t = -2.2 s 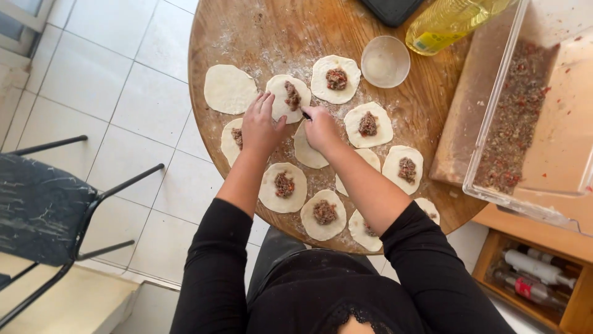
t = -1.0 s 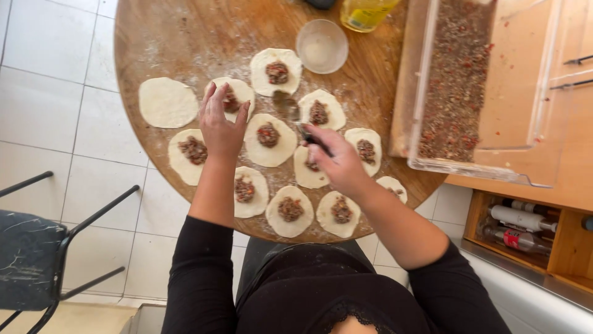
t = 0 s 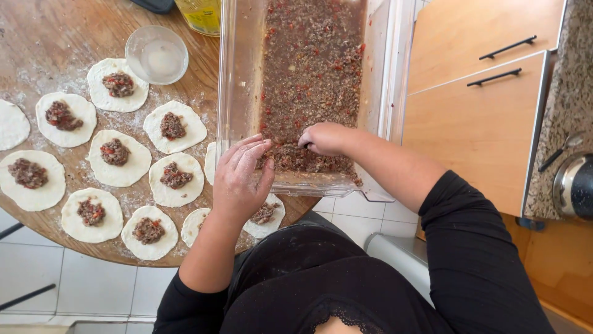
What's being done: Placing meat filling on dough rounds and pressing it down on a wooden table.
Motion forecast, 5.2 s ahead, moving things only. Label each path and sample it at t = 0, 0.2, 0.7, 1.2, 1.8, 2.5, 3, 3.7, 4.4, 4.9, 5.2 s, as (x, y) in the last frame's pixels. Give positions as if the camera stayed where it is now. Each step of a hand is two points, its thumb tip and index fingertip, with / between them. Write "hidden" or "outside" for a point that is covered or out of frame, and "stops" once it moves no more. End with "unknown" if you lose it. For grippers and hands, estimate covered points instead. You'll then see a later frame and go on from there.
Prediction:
metal spoon with black handle: (302, 146) (297, 150) (306, 159) (298, 169) (309, 171) (311, 172) (313, 154) (125, 121) (71, 107) (69, 113) (68, 112)
left hand: (268, 158)/(268, 143) (271, 160)/(270, 145) (272, 160)/(269, 140) (279, 166)/(273, 144) (287, 169)/(278, 145) (304, 207)/(293, 152) (302, 205)/(277, 141) (88, 175)/(60, 160) (62, 113)/(25, 92) (60, 109)/(33, 89) (27, 110)/(2, 95)
right hand: (311, 148)/(299, 147) (308, 153)/(295, 151) (320, 165)/(305, 164) (319, 173)/(304, 173) (326, 174)/(311, 171) (327, 174)/(312, 170) (331, 159)/(317, 157) (150, 130)/(135, 120) (85, 117)/(74, 104) (83, 121)/(72, 108) (83, 128)/(80, 115)

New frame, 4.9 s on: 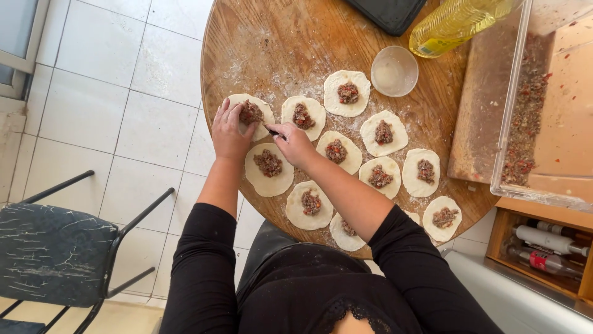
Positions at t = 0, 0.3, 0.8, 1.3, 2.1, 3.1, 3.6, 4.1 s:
metal spoon with black handle: (266, 128) (279, 130) (454, 169) (576, 104) (484, 166) (495, 189) (515, 198) (517, 202)
left hand: (254, 123)/(242, 105) (250, 124)/(238, 110) (366, 164)/(363, 149) (547, 187)/(542, 162) (533, 185)/(527, 168) (525, 187)/(517, 170) (520, 222)/(506, 193) (527, 232)/(522, 192)
right hand: (275, 136)/(268, 125) (290, 145)/(284, 133) (456, 197)/(459, 176) (578, 118)/(571, 117) (505, 173)/(487, 168) (513, 197)/(494, 190) (534, 212)/(525, 203) (536, 209)/(518, 201)

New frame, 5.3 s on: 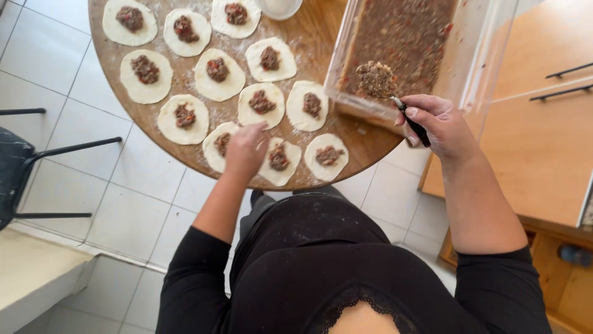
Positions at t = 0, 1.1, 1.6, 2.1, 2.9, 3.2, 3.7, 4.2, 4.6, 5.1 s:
metal spoon with black handle: (395, 100) (286, 168) (287, 167) (292, 164) (318, 170) (327, 170) (342, 165) (342, 168) (349, 157) (322, 122)
left hand: (269, 137)/(262, 126) (281, 164)/(281, 153) (277, 160)/(276, 153) (274, 166)/(269, 153) (284, 168)/(284, 151) (335, 159)/(332, 147) (333, 157)/(333, 149) (324, 160)/(331, 153) (321, 157)/(322, 149) (319, 142)/(318, 109)
right hand: (409, 113)/(400, 104) (292, 179)/(289, 171) (294, 176)/(290, 170) (299, 175)/(294, 168) (321, 180)/(319, 171) (328, 178)/(328, 170) (344, 174)/(342, 167) (348, 176)/(344, 171) (354, 165)/(350, 160) (327, 128)/(324, 123)

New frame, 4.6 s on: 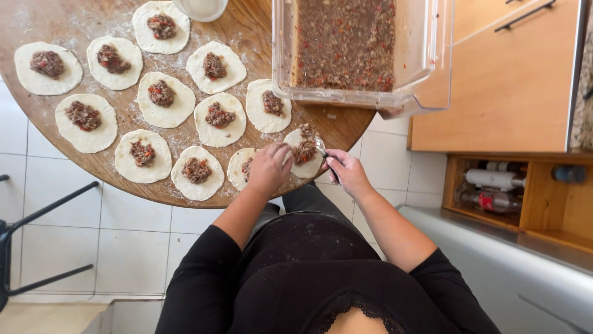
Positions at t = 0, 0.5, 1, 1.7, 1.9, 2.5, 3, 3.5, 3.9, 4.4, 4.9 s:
metal spoon with black handle: (322, 151) (286, 120) (299, 123) (365, 55) (357, 64) (359, 80) (363, 59) (363, 57) (374, 64) (339, 59) (221, 140)
left hand: (292, 160)/(292, 151) (286, 144)/(276, 109) (277, 136)/(269, 99) (246, 82)/(242, 69) (303, 47)/(298, 29) (345, 73)/(339, 57) (366, 73)/(356, 39) (375, 73)/(352, 20) (357, 117)/(331, 77) (242, 155)/(233, 138) (205, 174)/(185, 153)
right hand: (329, 159)/(324, 154) (292, 126)/(288, 120) (307, 133)/(305, 124) (382, 59)/(376, 58) (374, 61)/(367, 65) (376, 79)/(367, 80) (376, 59)/(369, 60) (378, 60)/(371, 59) (392, 69)/(386, 66) (356, 70)/(350, 64) (232, 144)/(229, 138)

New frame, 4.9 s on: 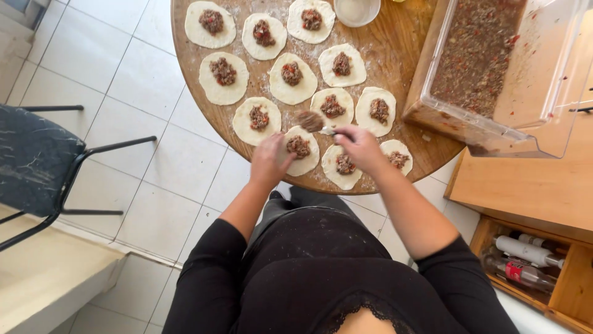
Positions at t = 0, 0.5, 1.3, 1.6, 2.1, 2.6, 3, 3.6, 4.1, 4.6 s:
metal spoon with black handle: (326, 131) (289, 120) (302, 119) (292, 113) (309, 106) (295, 82) (296, 79) (327, 90) (353, 109) (499, 72)
left hand: (297, 158)/(287, 134) (275, 116)/(274, 106) (269, 113)/(257, 83) (267, 115)/(265, 93) (259, 116)/(261, 98) (285, 100)/(293, 67) (283, 99)/(291, 62) (285, 89)/(286, 55) (293, 81)/(290, 47) (384, 84)/(382, 62)
right hand: (336, 137)/(333, 131) (296, 124)/(295, 120) (310, 128)/(308, 123) (299, 120)/(300, 117) (317, 115)/(316, 111) (298, 85)/(299, 81) (302, 85)/(303, 83) (333, 100)/(337, 96) (356, 123)/(359, 117) (506, 84)/(507, 78)

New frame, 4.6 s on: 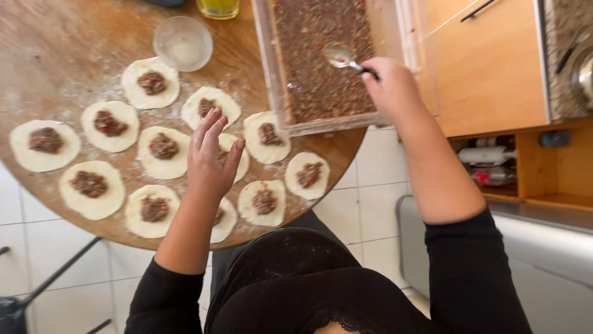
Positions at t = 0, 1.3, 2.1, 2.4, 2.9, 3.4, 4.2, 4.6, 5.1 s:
metal spoon with black handle: (352, 64) (354, 91) (363, 92) (360, 90) (365, 91) (327, 86) (178, 154) (184, 151) (191, 147)
left hand: (239, 140)/(224, 119) (349, 87)/(335, 69) (368, 86)/(338, 48) (362, 110)/(334, 70) (339, 156)/(317, 124) (204, 184)/(193, 171) (159, 146)/(149, 136) (154, 146)/(148, 139) (151, 149)/(145, 137)
right hand: (364, 74)/(363, 66) (363, 92)/(355, 93) (367, 92)/(362, 92) (370, 94)/(364, 91) (375, 100)/(371, 94) (337, 103)/(334, 94) (179, 160)/(183, 155) (185, 158)/(187, 154) (192, 153)/(192, 150)

